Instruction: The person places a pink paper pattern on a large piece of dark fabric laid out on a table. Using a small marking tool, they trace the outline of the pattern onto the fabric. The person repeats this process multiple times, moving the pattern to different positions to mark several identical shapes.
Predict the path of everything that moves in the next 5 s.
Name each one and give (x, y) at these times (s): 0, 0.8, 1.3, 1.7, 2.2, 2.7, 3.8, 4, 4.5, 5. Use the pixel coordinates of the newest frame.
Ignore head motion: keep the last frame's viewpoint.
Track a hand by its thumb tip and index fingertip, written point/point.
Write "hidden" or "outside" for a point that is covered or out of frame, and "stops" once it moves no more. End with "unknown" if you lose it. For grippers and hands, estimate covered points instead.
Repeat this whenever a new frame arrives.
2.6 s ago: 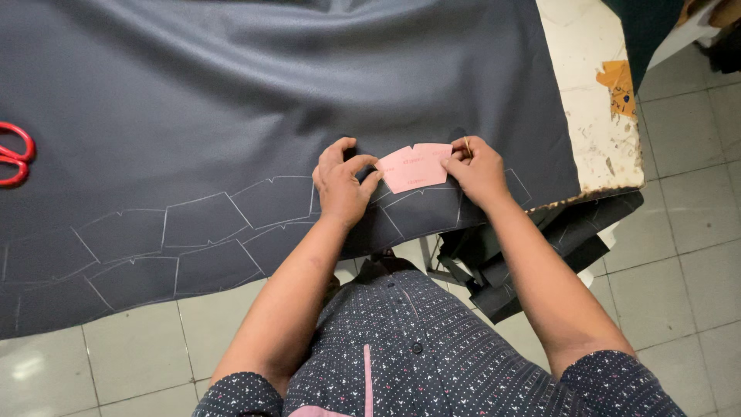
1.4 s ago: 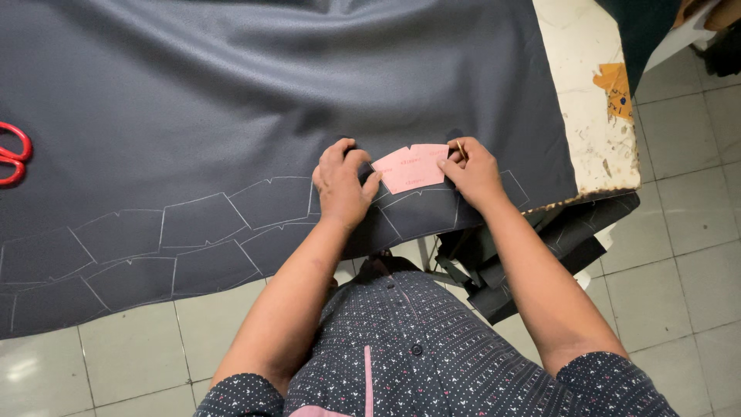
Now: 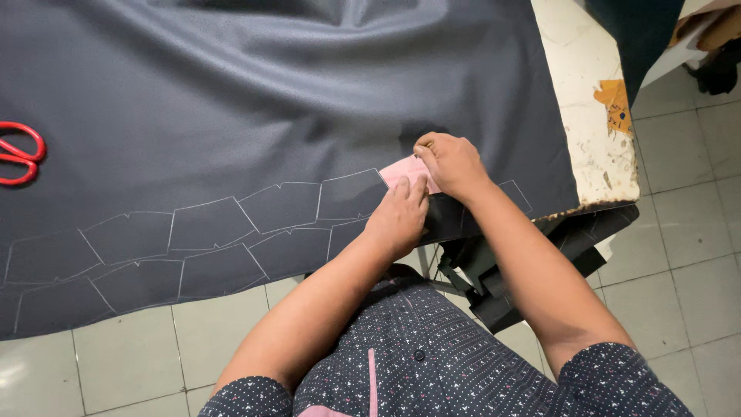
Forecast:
pink paper pattern: (410, 175) (411, 174) (421, 171) (425, 170) (426, 172) (426, 170) (419, 164) (427, 162) (444, 162) (451, 159)
small thin marking tool: (421, 149) (431, 147) (464, 151) (462, 172) (459, 186) (417, 198) (452, 170) (530, 144) (528, 151) (525, 157)
left hand: (422, 225)/(423, 191) (423, 232)/(423, 189) (425, 219)/(428, 187) (428, 194)/(427, 186) (424, 155)/(422, 175) (421, 149)/(420, 173) (403, 182)/(405, 166) (414, 187)/(419, 152) (468, 182)/(463, 143) (491, 162)/(481, 158)
right hand: (416, 147)/(417, 146) (429, 147)/(428, 146) (462, 148)/(463, 147) (463, 171)/(463, 169) (453, 189)/(455, 186) (417, 203)/(415, 196) (451, 174)/(450, 166) (516, 149)/(533, 134) (559, 145)/(581, 146) (524, 156)/(516, 171)

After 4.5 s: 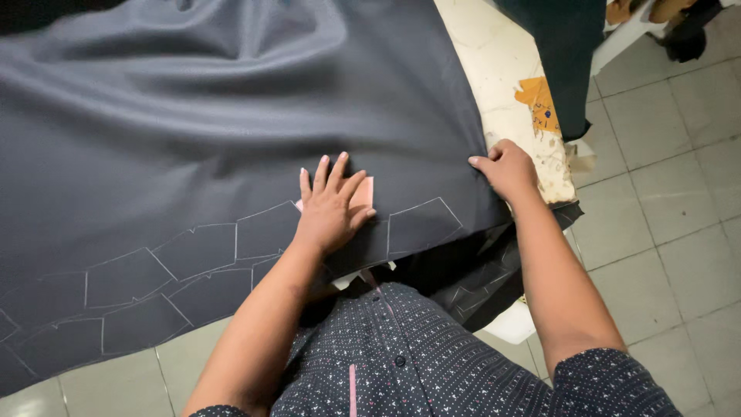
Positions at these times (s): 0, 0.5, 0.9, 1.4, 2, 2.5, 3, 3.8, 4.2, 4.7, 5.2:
pink paper pattern: (345, 195) (342, 195) (416, 181) (405, 183) (405, 186) (403, 188) (402, 187) (407, 181) (382, 193) stops
small thin marking tool: (431, 173) (432, 179) (455, 168) (442, 169) (441, 176) (439, 177) (437, 176) (369, 193) (370, 172) (380, 172) (384, 167)
left hand: (372, 212)/(362, 173) (385, 193)/(374, 191) (383, 218)/(376, 201) (373, 212)/(369, 204) (372, 215)/(369, 207) (371, 216)/(367, 208) (369, 218)/(371, 206) (408, 237)/(406, 213) (406, 232)/(404, 205) stops
right hand: (472, 160)/(495, 157) (429, 179)/(426, 193) (440, 174)/(440, 165) (428, 171)/(429, 163) (436, 192)/(427, 165) (435, 194)/(428, 166) (436, 190)/(428, 168) (366, 198)/(367, 199) (364, 179)/(367, 180) (376, 173)/(378, 173) (380, 170)/(379, 168)

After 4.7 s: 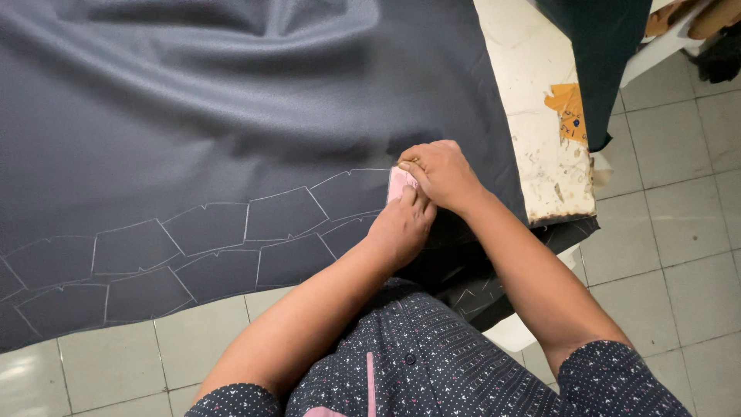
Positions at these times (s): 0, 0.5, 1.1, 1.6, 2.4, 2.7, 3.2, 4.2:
pink paper pattern: (404, 181) (406, 181) (432, 177) (437, 178) (438, 176) (439, 177) (439, 177) (421, 212)
small thin marking tool: (406, 162) (411, 157) (458, 149) (477, 185) (444, 203) (440, 200) (436, 202) (461, 201)
left hand: (425, 223)/(429, 196) (424, 224)/(429, 197) (414, 219)/(433, 189) (411, 200)/(433, 190) (409, 197)/(435, 191) (413, 197)/(433, 192) (429, 178)/(426, 180) (403, 219)/(400, 201)
right hand: (402, 163)/(404, 163) (407, 160)/(406, 158) (452, 149)/(453, 148) (479, 185)/(479, 182) (448, 206)/(446, 201) (442, 204)/(441, 199) (437, 209)/(435, 201) (448, 207)/(452, 190)

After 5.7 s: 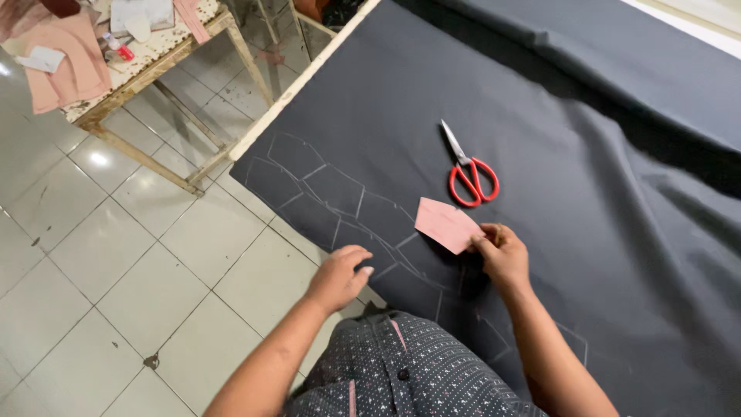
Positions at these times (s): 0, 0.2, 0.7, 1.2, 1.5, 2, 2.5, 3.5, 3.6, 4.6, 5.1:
pink paper pattern: (447, 225) (413, 190) (345, 140) (315, 133) (310, 128) (307, 128) (309, 128) (307, 130) (306, 129) (297, 123) (305, 127)
small thin marking tool: (492, 236) (458, 198) (382, 149) (348, 138) (344, 140) (341, 142) (339, 141) (306, 100) (293, 94) (284, 90) (313, 106)
left hand: (370, 267)/(369, 254) (338, 226)/(338, 215) (283, 123)/(288, 111) (280, 122)/(285, 102) (282, 128)/(292, 111) (282, 131)/(289, 115) (281, 129)/(290, 117) (301, 161)/(312, 144) (302, 164)/(312, 146) (297, 155)/(306, 142) (299, 152)/(306, 143)
right hand: (477, 235)/(479, 228) (441, 200)/(445, 196) (366, 148)/(374, 147) (333, 139)/(346, 139) (322, 150)/(346, 137) (320, 152)/(342, 138) (318, 152)/(341, 137) (301, 104)/(308, 104) (287, 97)/(293, 97) (277, 86)/(282, 91) (309, 105)/(315, 104)

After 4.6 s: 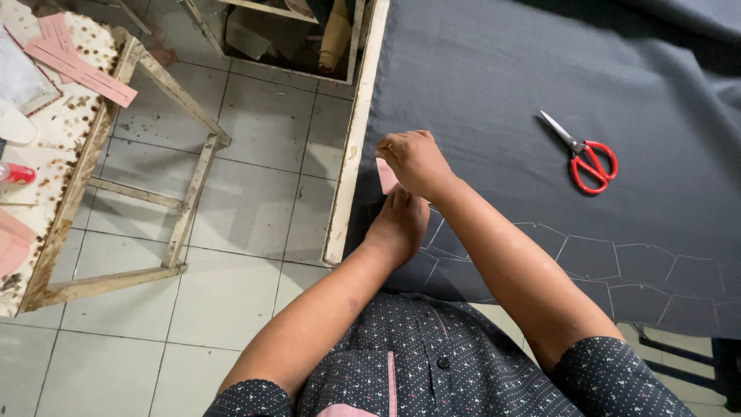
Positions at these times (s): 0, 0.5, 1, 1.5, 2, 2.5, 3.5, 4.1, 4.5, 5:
pink paper pattern: (391, 176) (408, 177) (410, 178) (417, 178) (421, 179) (423, 176) (499, 185) (496, 189) (494, 193) (486, 195)
small thin marking tool: (382, 148) (423, 153) (431, 154) (464, 170) (446, 203) (410, 198) (539, 192) (549, 200) (533, 198) (526, 199)
left hand: (417, 216)/(417, 195) (420, 213)/(419, 196) (422, 216)/(423, 196) (428, 193)/(422, 192) (431, 162)/(416, 185) (424, 145)/(423, 177) (540, 226)/(542, 217) outside (467, 201)/(466, 191) (451, 207)/(448, 203)
right hand: (373, 149)/(374, 149) (419, 154)/(420, 149) (432, 155)/(431, 152) (462, 171)/(461, 167) (447, 206)/(447, 203) (411, 203)/(407, 195) (517, 201)/(521, 191) (527, 208)/(528, 204) (519, 207)/(518, 203) (514, 210)/(518, 205)

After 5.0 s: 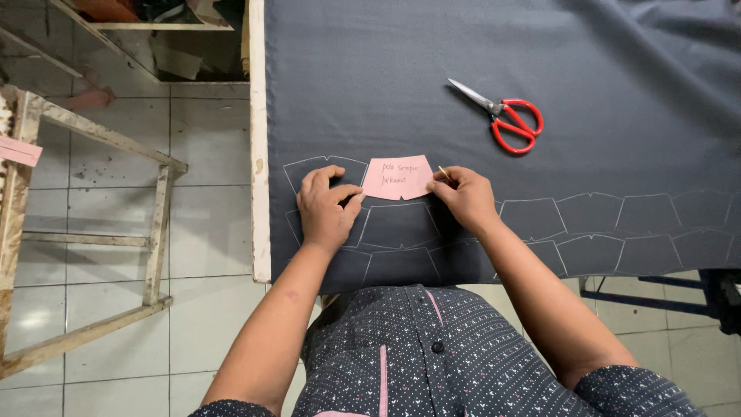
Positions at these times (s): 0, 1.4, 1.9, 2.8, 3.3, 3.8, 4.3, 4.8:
pink paper pattern: (398, 177) (392, 178) (396, 177) (397, 172) (383, 176) (396, 175) (402, 176) (403, 176)
small thin marking tool: (443, 173) (438, 183) (440, 181) (361, 168) (371, 147) (419, 147) (432, 155) (444, 187)
left hand: (361, 198)/(358, 194) (357, 197)/(353, 194) (366, 198)/(369, 196) (412, 230)/(403, 196) (411, 231)/(408, 190) (413, 230)/(411, 192) (415, 204)/(412, 194) (410, 172)/(406, 174)
right hand: (432, 186)/(438, 180) (428, 193)/(432, 179) (430, 192)/(432, 180) (354, 174)/(357, 173) (364, 146)/(369, 144) (415, 150)/(417, 145) (430, 156)/(432, 152) (445, 188)/(446, 185)

